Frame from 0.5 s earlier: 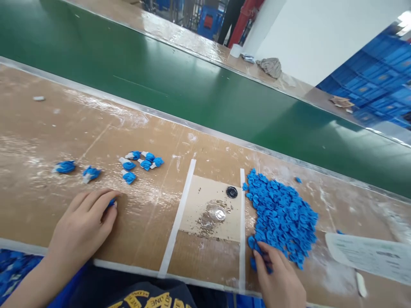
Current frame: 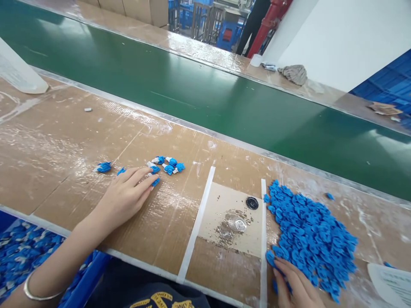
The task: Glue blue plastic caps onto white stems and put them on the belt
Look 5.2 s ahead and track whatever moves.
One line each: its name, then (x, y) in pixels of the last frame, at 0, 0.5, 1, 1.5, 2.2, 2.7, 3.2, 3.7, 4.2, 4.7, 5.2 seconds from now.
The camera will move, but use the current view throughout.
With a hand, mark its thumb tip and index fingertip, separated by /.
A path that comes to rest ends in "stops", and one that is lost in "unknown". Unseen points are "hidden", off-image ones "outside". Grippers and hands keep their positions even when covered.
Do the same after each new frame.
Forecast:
blue and white plastic stem: (140, 196) (128, 193) stops
blue and white plastic stem: (155, 181) (170, 191) (197, 221) (204, 229) (224, 239) (219, 240) (190, 224) (130, 179) (130, 183) (131, 189) (131, 189)
blue and white plastic stem: (154, 169) (154, 169) (154, 169) (154, 169) (154, 169) (154, 169) (154, 169) (154, 169) (147, 167) (172, 201) (165, 206)
blue plastic cap: hidden hidden (271, 262) (241, 223) (239, 245) (223, 243) hidden hidden hidden hidden hidden
blue plastic cap: hidden hidden hidden hidden hidden hidden (260, 251) (265, 252) (268, 253) (274, 258) (242, 225)
left hand: (149, 186)/(157, 180) (170, 195)/(171, 187) (194, 225)/(199, 218) (203, 234)/(205, 217) (225, 244)/(224, 231) (223, 244)/(223, 231) (195, 230)/(196, 224) (140, 187)/(145, 181) (149, 169)/(152, 156) (167, 209)/(172, 206) (163, 214)/(164, 209)

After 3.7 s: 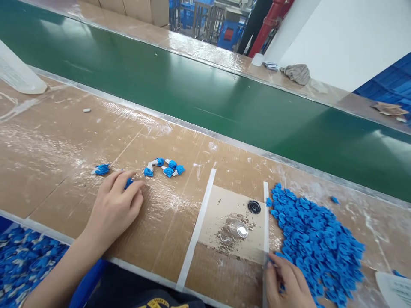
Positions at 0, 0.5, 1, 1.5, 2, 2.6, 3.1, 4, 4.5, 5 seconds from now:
blue and white plastic stem: (128, 182) (128, 187) (129, 193) stops
blue and white plastic stem: (149, 170) (147, 170) (173, 205) (164, 210) (222, 246) (219, 244) (190, 225) (136, 196) stops
blue and white plastic stem: (159, 162) (159, 162) (159, 162) (159, 162) (159, 162) (159, 162) (159, 162) (159, 162) (157, 162) (192, 218)
blue plastic cap: (268, 260) (272, 261) (278, 266) (244, 231) (239, 247) (224, 249) hidden hidden hidden hidden
blue plastic cap: hidden hidden hidden hidden hidden hidden hidden hidden (271, 249) (241, 236)
left hand: (139, 190)/(144, 183) (149, 171)/(151, 158) (167, 213)/(172, 209) (162, 219)/(163, 213) (220, 248)/(218, 225) (218, 245)/(217, 228) (192, 232)/(187, 218) (149, 175)/(155, 169) (159, 167)/(158, 166) (198, 227)/(197, 218)
right hand: (271, 264)/(270, 254) (278, 274)/(274, 260) (276, 272)/(274, 258) (245, 240)/(249, 222) (247, 256)/(252, 232) (224, 259)/(240, 234) (264, 252)/(264, 244) unknown

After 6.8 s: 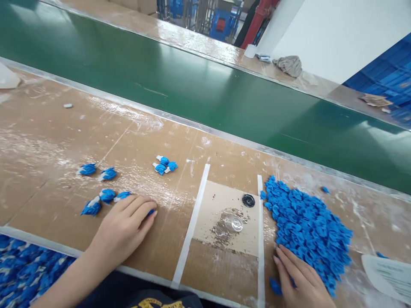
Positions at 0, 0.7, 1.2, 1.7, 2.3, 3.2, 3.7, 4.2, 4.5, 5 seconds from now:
blue and white plastic stem: (151, 212) (139, 201) (129, 192) stops
blue and white plastic stem: (171, 166) (176, 168) (187, 194) (215, 247) (218, 242) (155, 213) hidden hidden hidden (135, 200)
blue and white plastic stem: (160, 169) (160, 169) (160, 169) (160, 169) (160, 169) (160, 169) (160, 169) (161, 174) (165, 179) (179, 196)
blue plastic cap: hidden (257, 243) (237, 233) (233, 247) (224, 242) hidden hidden hidden hidden hidden
left hand: (151, 213)/(156, 211) (177, 171)/(174, 165) (191, 196)/(193, 188) (218, 235)/(219, 223) (220, 238)/(218, 223) (158, 213)/(162, 209) (154, 177)/(161, 169) (163, 176)/(162, 173) (166, 182)/(166, 174) (181, 199)/(178, 191)
right hand: (282, 274)/(270, 256) (259, 252)/(263, 234) (239, 242)/(243, 223) (236, 259)/(245, 232) (223, 255)/(236, 233) unknown

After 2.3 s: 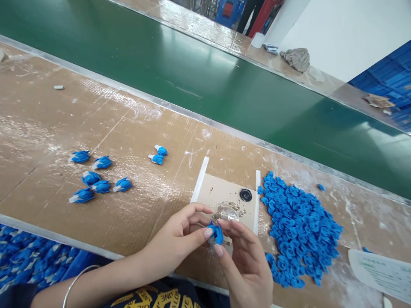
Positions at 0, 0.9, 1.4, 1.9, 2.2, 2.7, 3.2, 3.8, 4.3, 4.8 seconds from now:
blue and white plastic stem: (214, 234) (152, 204) hidden hidden hidden (133, 191) stops
blue and white plastic stem: (156, 159) (156, 159) (156, 159) (158, 165) (163, 170) (178, 188) (198, 227) (209, 234) (219, 243) (218, 241)
blue plastic cap: hidden hidden hidden hidden (258, 263) (260, 268) (259, 248) (239, 236) (232, 244) (221, 242)
left hand: (216, 231)/(214, 216) (153, 204)/(158, 200) (150, 168)/(157, 159) (159, 167)/(159, 164) (163, 173)/(163, 165) (178, 191)/(175, 183) (198, 225)/(199, 219) (210, 231)/(211, 223) (219, 241)/(220, 223) (218, 239)/(220, 227)

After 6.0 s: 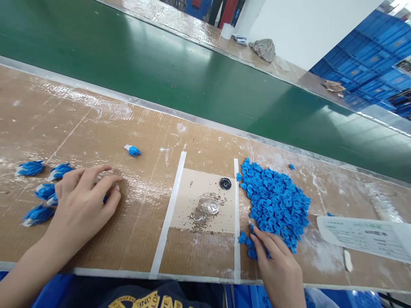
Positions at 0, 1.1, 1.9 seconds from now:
blue and white plastic stem: (105, 198) (92, 203) (92, 203)
blue and white plastic stem: (133, 151) (141, 158) (157, 202)
blue plastic cap: hidden (242, 238) (225, 217)
left hand: (116, 185)/(119, 180) (138, 158)/(149, 154) (153, 204)/(168, 189)
right hand: (255, 239)/(251, 228) (262, 242)/(245, 227) (228, 225)/(227, 210)

